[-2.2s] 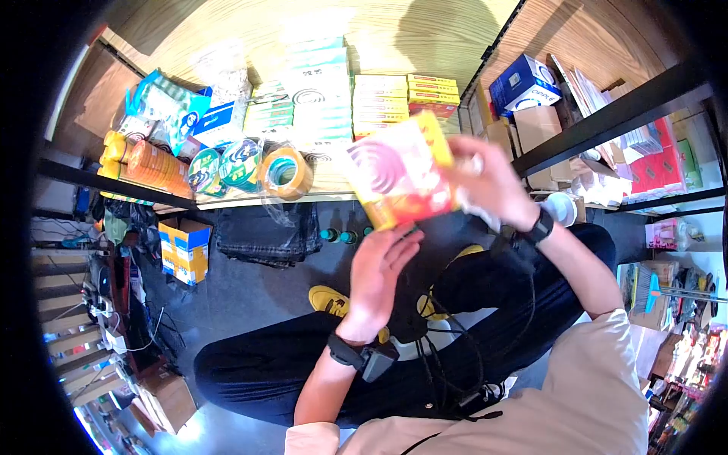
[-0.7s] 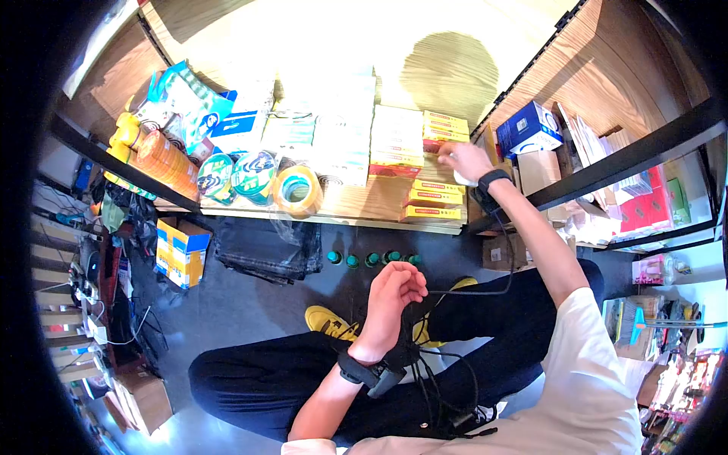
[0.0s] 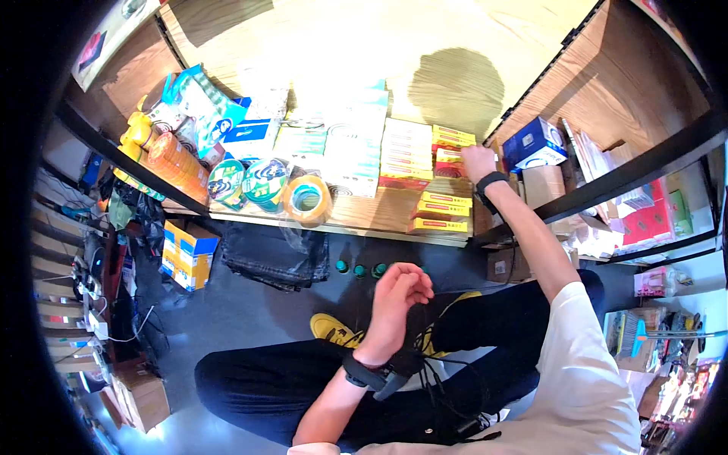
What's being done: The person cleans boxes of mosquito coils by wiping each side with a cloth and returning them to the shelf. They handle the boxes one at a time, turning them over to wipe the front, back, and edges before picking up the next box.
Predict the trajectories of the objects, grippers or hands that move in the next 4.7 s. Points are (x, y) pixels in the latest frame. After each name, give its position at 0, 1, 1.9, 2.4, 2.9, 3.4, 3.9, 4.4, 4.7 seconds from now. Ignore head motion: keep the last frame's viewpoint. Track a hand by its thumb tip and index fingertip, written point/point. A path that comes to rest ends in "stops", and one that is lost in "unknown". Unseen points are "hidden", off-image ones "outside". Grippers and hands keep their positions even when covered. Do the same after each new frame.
red and yellow mosquito coil box: (450, 162) (436, 273) (449, 257) (433, 273) (402, 260) (399, 255) (390, 250) (415, 238) (422, 246)
white wiping cloth: hidden (491, 226) (434, 298) (493, 240) (488, 251) (427, 284) (425, 316) (479, 243) (512, 206)
left hand: (412, 271)/(420, 272) (435, 278)/(428, 251) (434, 293)/(429, 268) (424, 289)/(411, 260) (380, 262)/(387, 245) (377, 257)/(397, 250) (372, 255)/(389, 244) (373, 275)/(391, 240) (417, 273)/(417, 251)
right hand: (466, 155)/(466, 156) (505, 222)/(504, 200) (457, 298)/(455, 286) (491, 236)/(490, 228) (486, 246)/(483, 234) (440, 293)/(444, 277) (437, 311)/(444, 298) (476, 235)/(476, 221) (507, 202)/(502, 186)

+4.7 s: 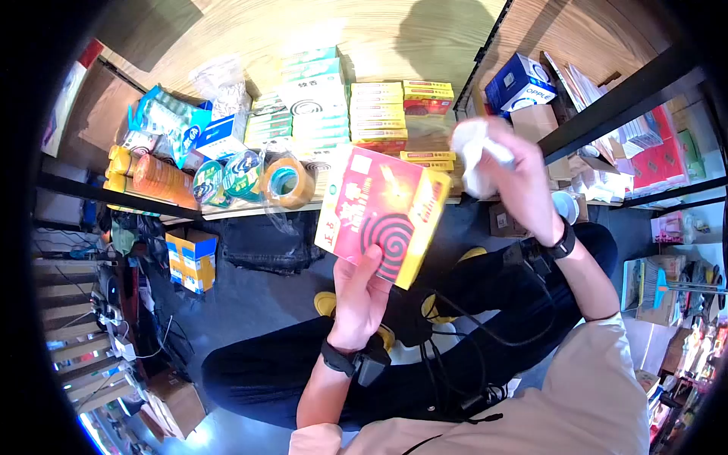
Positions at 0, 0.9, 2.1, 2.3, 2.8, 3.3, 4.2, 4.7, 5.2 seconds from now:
red and yellow mosquito coil box: (381, 215) (369, 213) (384, 217) (391, 207) (394, 255) (404, 255) (397, 251) (380, 251) (349, 249)
white wiping cloth: (478, 154) (448, 190) (452, 195) (444, 190) (395, 298) (382, 292) (377, 288) (387, 242) (415, 271)
left hand: (377, 246)/(377, 221) (386, 249)/(373, 223) (380, 250)/(367, 216) (399, 251)/(351, 214) (339, 240)/(405, 211) (349, 241)/(404, 224) (334, 241)/(387, 217) (311, 243)/(367, 212) (290, 237)/(350, 199)
right hand: (469, 149)/(462, 132) (469, 172)/(470, 159) (452, 209)/(439, 164) (442, 213)/(435, 166) (407, 319)/(378, 301) (398, 303)/(364, 298) (395, 294)/(375, 273) (409, 259)/(392, 233) (415, 275)/(422, 262)

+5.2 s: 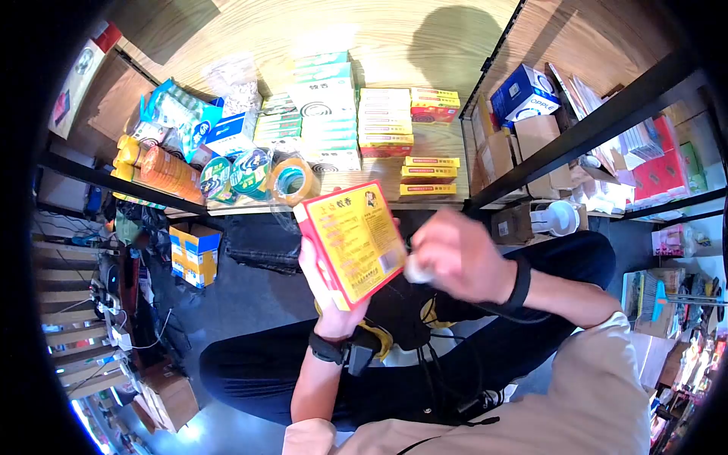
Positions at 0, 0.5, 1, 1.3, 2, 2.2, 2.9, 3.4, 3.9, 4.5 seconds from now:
red and yellow mosquito coil box: (354, 242) (416, 226) (423, 139) (417, 145) (427, 153) stops
red and yellow mosquito coil box: (435, 108) (435, 108) (435, 108) (435, 108) (435, 108) (435, 108) (434, 111) (386, 171) (403, 234) (415, 229)
white wiping cloth: (416, 268) hidden hidden hidden hidden hidden hidden (450, 145) (438, 181) hidden
left hand: (297, 231)/(356, 198) (432, 270)/(378, 209) (396, 268)/(368, 229) (399, 264)/(380, 230) (401, 263)/(392, 239) (398, 262)/(390, 238) (394, 261)/(388, 239) (374, 240)/(318, 202) (393, 259)/(376, 223) (403, 253)/(394, 218)
right hand: (417, 271)/(423, 260) (431, 224)/(423, 199) (443, 139)/(436, 127) (430, 144)/(425, 131) (440, 107)/(437, 94) (442, 116)/(435, 99) (448, 96)/(447, 93) (433, 144)/(425, 121) (441, 196)/(421, 172) (420, 257)/(403, 245)

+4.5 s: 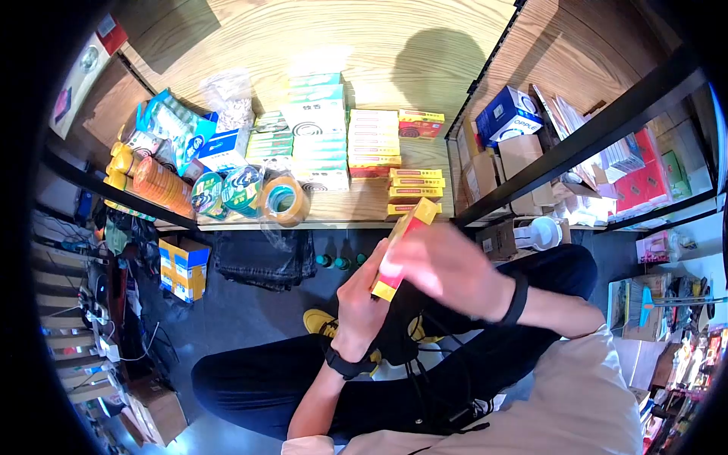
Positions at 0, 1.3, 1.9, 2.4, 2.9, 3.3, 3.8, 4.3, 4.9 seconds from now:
red and yellow mosquito coil box: (404, 248) (332, 235) (345, 237) (364, 240) (385, 252) (378, 245) (391, 242) (368, 233) (390, 244)
white wiping cloth: hidden (447, 225) (393, 277) (412, 227) (414, 208) (406, 234) (439, 206) (397, 255) (416, 203)
left hand: (393, 270)/(385, 238) (314, 251)/(328, 231) (345, 253)/(359, 238) (357, 274)/(360, 244) (359, 288)/(382, 248) (320, 276)/(370, 239) (370, 267)/(367, 239) (356, 276)/(361, 243) (363, 272)/(369, 244)
right hand: (410, 274)/(395, 263) (444, 206)/(434, 181) (398, 294)/(382, 259) (409, 252)/(409, 196) (400, 260)/(391, 208) (403, 276)/(387, 226) (416, 215)/(412, 214) (379, 333)/(357, 269) (427, 217)/(413, 170)

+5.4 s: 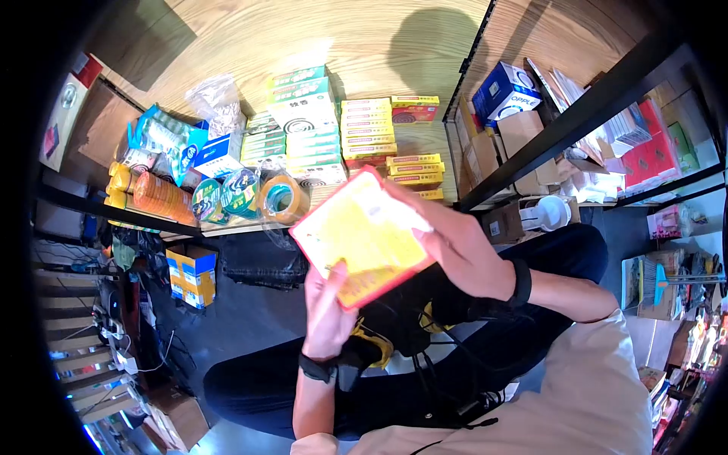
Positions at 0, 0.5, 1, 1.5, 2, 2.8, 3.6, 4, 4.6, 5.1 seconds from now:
red and yellow mosquito coil box: (364, 237) (335, 232) (388, 265) (410, 203) (408, 201) (408, 199) (412, 189) stops
red and yellow mosquito coil box: (414, 110) (414, 110) (414, 110) (414, 110) (414, 110) (414, 110) (431, 121) (437, 147) (444, 151) (444, 151)
white wiping cloth: (400, 212) (415, 239) (443, 223) (476, 199) (468, 197) (465, 194) hidden hidden hidden hidden
left hand: (338, 261)/(341, 236) (341, 259)/(326, 237) (389, 278)/(390, 258) (361, 266)/(359, 257) (364, 273)/(362, 266) (370, 274)/(367, 268) (359, 280)/(356, 275) (361, 274)/(358, 270) (362, 270)/(358, 264) (357, 264)/(354, 255)
right hand: (422, 234)/(393, 186) (426, 239)/(413, 231) (406, 268)/(400, 255) (428, 208)/(429, 197) (426, 199)/(429, 192) (423, 198)/(421, 192) (451, 114)/(452, 108) (447, 136)/(450, 133) (421, 108)/(420, 96) (432, 86)/(433, 89)

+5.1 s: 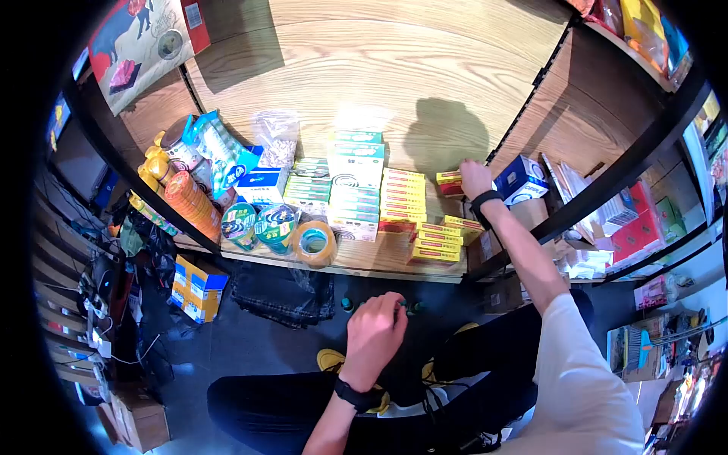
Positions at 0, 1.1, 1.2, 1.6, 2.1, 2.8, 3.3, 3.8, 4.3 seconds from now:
red and yellow mosquito coil box: (453, 183) (426, 286) (425, 284) (421, 284) (397, 281) (405, 278) (433, 299) (374, 276) (401, 279)
white wiping cloth: hidden (449, 247) (437, 262) (471, 249) (461, 275) (465, 269) (456, 247) (449, 278) (429, 300)
left hand: (402, 305)/(401, 297) (417, 313)/(409, 290) (412, 317)/(404, 294) (414, 308)/(403, 289) (388, 297)/(377, 280) (355, 291)/(384, 273) (383, 298)/(395, 284) (340, 284)/(356, 271) (368, 293)/(386, 282)
right hand: (465, 171)/(464, 173) (441, 278)/(432, 252) (430, 304)/(417, 279) (475, 240)/(461, 225) (462, 261)/(445, 243) (472, 252)/(460, 229) (474, 259)/(459, 236) (456, 286)/(441, 258) (424, 337)/(402, 322)

